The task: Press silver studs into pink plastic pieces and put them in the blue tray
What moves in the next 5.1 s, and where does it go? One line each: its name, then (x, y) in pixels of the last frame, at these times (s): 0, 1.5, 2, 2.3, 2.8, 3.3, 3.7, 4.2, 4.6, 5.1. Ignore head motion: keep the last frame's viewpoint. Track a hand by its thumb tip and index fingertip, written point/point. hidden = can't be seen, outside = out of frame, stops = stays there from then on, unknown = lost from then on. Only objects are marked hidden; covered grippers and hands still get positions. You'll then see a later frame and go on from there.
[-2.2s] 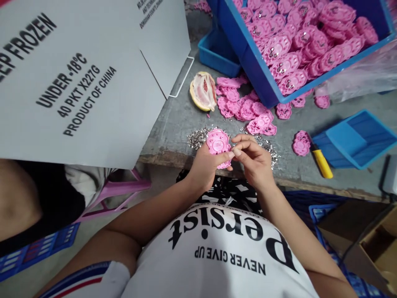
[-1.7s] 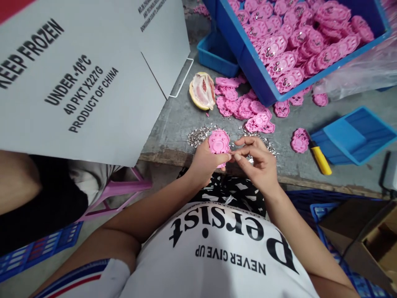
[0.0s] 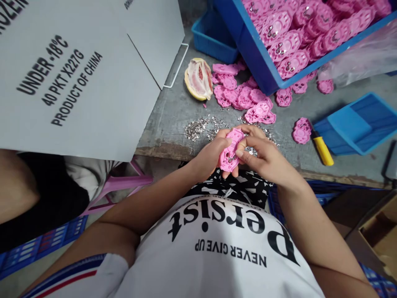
pink plastic piece: (231, 150) (191, 147) (184, 144) (187, 144) (198, 147) (211, 147) (230, 137) (229, 135) (229, 134) (234, 140)
left hand: (240, 138)/(240, 137) (200, 145)/(196, 142) (193, 143)/(190, 140) (196, 142)/(192, 140) (207, 146)/(202, 141) (222, 148)/(217, 144) (243, 148)/(237, 135) (243, 146)/(234, 135) (244, 142)/(236, 130) (247, 153)/(240, 127)
right hand: (235, 151)/(238, 156) (202, 125)/(201, 128) (240, 129)/(240, 130) (264, 139)/(264, 137) (267, 133)/(267, 136) (262, 133)/(267, 136) (245, 145)/(248, 143) (242, 148)/(243, 149) (246, 143)/(248, 148) (243, 144)/(246, 149)

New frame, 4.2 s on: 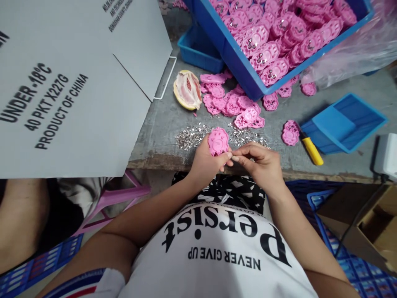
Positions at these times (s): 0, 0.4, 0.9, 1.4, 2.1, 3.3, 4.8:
pink plastic piece: (218, 143) (218, 143) (223, 148) (223, 150) (224, 150) (220, 113) (261, 31)
left hand: (233, 154)/(224, 143) (233, 150)/(224, 138) (235, 162)/(227, 137) (235, 167)/(228, 139) (235, 167)/(228, 138) (232, 110)/(227, 95) (263, 26)/(277, 3)
right hand: (232, 156)/(233, 157) (234, 151)/(237, 155) (231, 153)/(235, 156) (231, 152)/(235, 155) (231, 151)/(234, 153) (280, 149)/(279, 153) (275, 129)/(277, 123)

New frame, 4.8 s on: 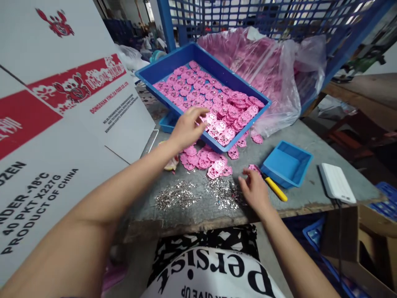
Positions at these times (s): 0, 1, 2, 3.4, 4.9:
pink plastic piece: (233, 152) (235, 149) (209, 222) (203, 218) (206, 222)
left hand: (205, 124)/(210, 114) (197, 221)/(202, 207) (214, 221)/(216, 216) (213, 220)/(211, 213) (216, 242)/(206, 214)
right hand: (240, 176)/(241, 170) (233, 155)/(239, 152) (247, 204)/(246, 203) (219, 217)/(223, 219) (215, 223)/(219, 230)

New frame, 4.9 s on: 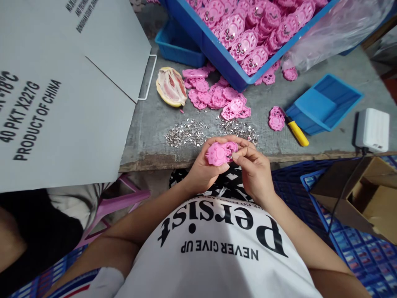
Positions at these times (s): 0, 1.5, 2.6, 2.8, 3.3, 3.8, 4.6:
pink plastic piece: (222, 153) (211, 151) (211, 150) (210, 150) (214, 141) (211, 138) (217, 144)
left hand: (233, 169)/(224, 144) (218, 156)/(212, 143) (215, 156)/(216, 146) (213, 157)/(215, 146) (230, 143)/(220, 137) (225, 148)/(216, 137) (211, 123)/(226, 135)
right hand: (232, 155)/(235, 161) (258, 127)/(258, 125) (246, 122)/(243, 121) (245, 122)/(244, 122) (225, 139)/(231, 137) (228, 141)/(230, 140) (233, 145)/(237, 148)

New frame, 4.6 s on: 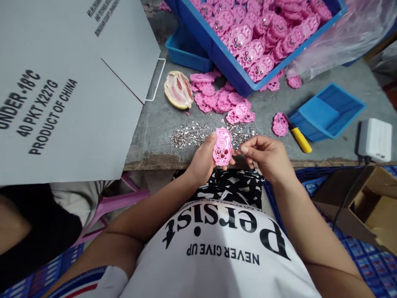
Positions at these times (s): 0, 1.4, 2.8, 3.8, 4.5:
pink plastic piece: (223, 147) (227, 148) (222, 146) (213, 148) (183, 151)
left hand: (218, 127)/(231, 138) (221, 129)/(235, 140) (232, 152)/(226, 141) (207, 133)/(219, 142) (169, 138)/(191, 151)
right hand: (238, 148)/(242, 151) (228, 150)/(234, 155) (259, 132)/(255, 133) (247, 137)/(244, 136) (224, 129)/(223, 131)

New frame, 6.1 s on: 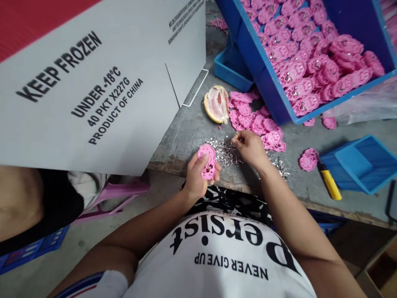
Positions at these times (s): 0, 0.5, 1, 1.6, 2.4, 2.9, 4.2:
pink plastic piece: (207, 161) (205, 163) (207, 156) (230, 164) (241, 170) (250, 168) (253, 177)
left hand: (209, 152)/(212, 158) (212, 157)/(210, 158) (220, 153)/(211, 151) (251, 168)/(237, 158) (261, 173)/(245, 162) (271, 173)/(258, 165) (261, 165)/(257, 150)
right hand: (234, 139)/(233, 141) (229, 134)/(226, 136) (231, 139)/(229, 142) (242, 163)/(243, 169) (255, 170)/(252, 176) (269, 172)/(266, 176) (261, 178)/(261, 183)

